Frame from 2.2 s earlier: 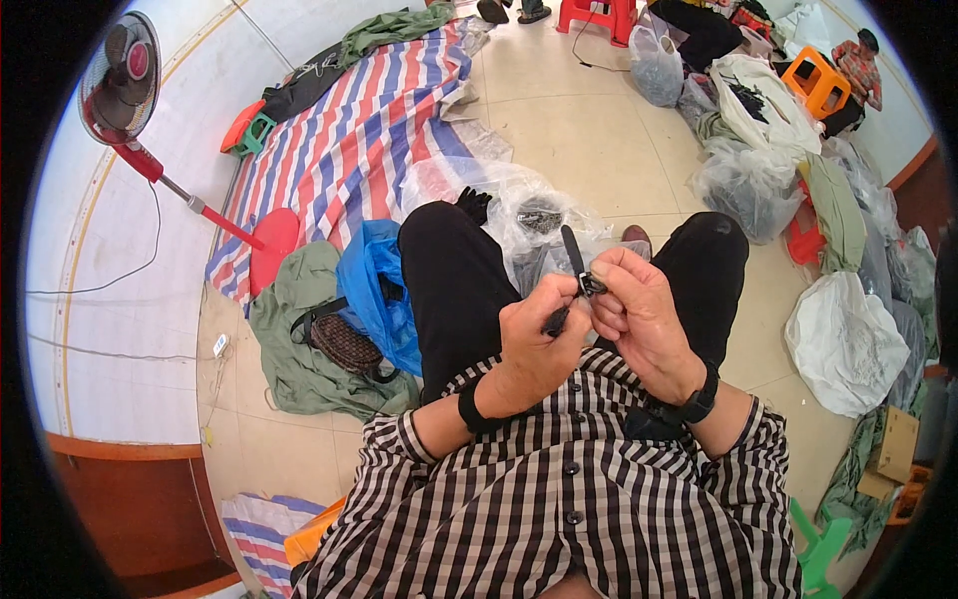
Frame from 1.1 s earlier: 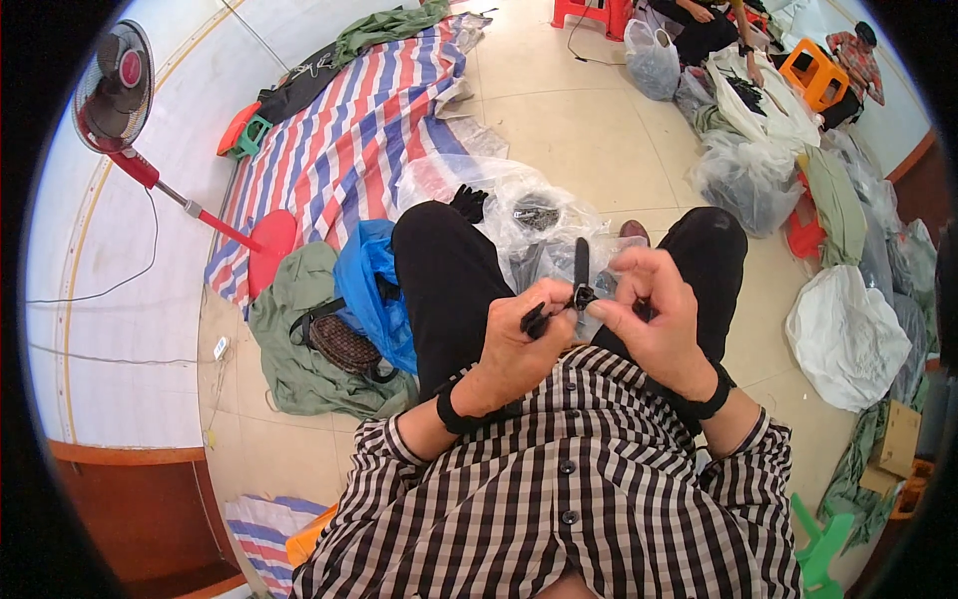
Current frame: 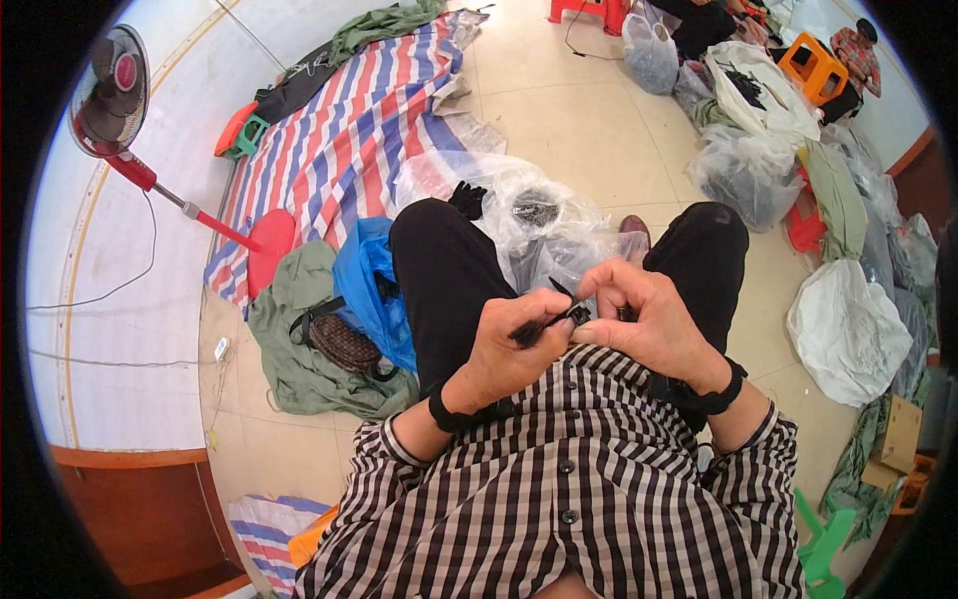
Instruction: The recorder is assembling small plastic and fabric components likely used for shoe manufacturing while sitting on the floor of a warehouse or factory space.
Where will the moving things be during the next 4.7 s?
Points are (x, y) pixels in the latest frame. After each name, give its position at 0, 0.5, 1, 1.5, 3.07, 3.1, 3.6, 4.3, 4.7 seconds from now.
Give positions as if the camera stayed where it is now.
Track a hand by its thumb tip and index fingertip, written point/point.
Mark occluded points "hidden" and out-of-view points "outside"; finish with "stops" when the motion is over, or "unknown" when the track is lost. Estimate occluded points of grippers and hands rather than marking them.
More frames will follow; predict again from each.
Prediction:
black fabric strap: (566, 294) (577, 284) (565, 281) (559, 272) (574, 314) (574, 312) (561, 278) (564, 266) (571, 271)
small bunch of black straps: (528, 331) (525, 328) (513, 325) (499, 310) (493, 311) (493, 314) (494, 302) (502, 287) (518, 284)
small dark buckle: (579, 314) (575, 313) (571, 319) (558, 310) (561, 326) (561, 325) (554, 300) (558, 285) (564, 288)
left hand: (568, 323)/(574, 313) (561, 321)/(569, 313) (558, 322)/(567, 309) (550, 312)/(564, 301) (549, 336)/(558, 339) (548, 336)/(559, 336) (548, 314)/(553, 308) (554, 303)/(554, 308) (557, 307)/(561, 314)
right hand: (582, 332)/(591, 301) (574, 331)/(590, 304) (570, 340)/(583, 292) (573, 325)/(578, 290) (590, 300)/(593, 307) (591, 299)/(594, 305) (584, 285)/(584, 293) (567, 277)/(580, 289) (572, 269)/(586, 280)

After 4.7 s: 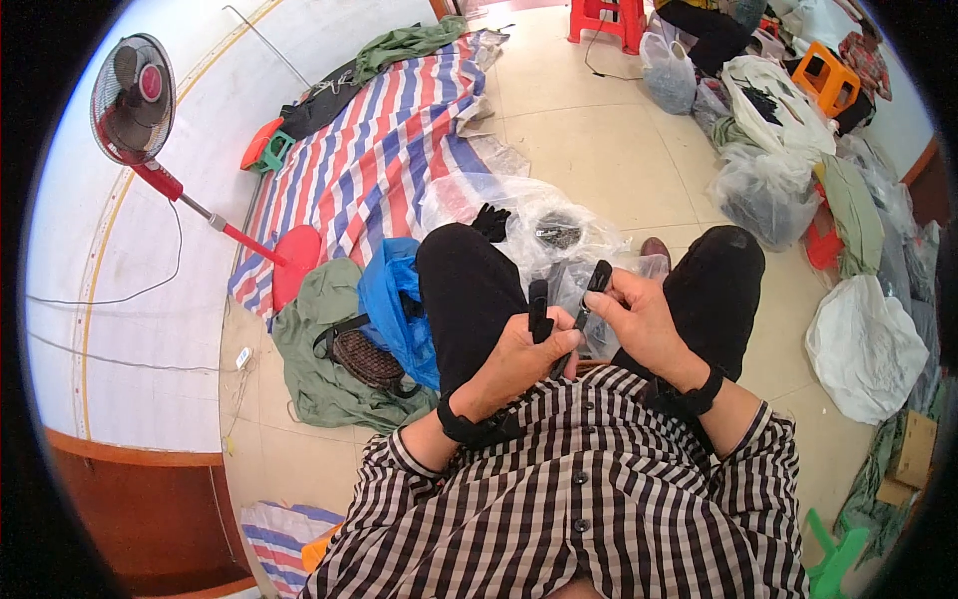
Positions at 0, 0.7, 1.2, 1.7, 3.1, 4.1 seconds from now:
black fabric strap: (590, 298) (459, 208) hidden hidden hidden hidden
small bunch of black straps: (539, 310) (437, 221) (444, 252) (446, 239) (540, 294) (523, 311)
black fabric strap: hidden hidden hidden hidden (568, 335) (572, 314)
left hand: (575, 333)/(579, 339) (442, 227)/(442, 225) (454, 263)/(452, 258) (446, 252)/(468, 251) (566, 315)/(577, 296) (563, 333)/(558, 338)
right hand: (590, 296)/(604, 306) (587, 318)/(581, 322) (595, 308)/(589, 310) (584, 319)/(570, 323) (598, 314)/(595, 325) (633, 282)/(606, 285)

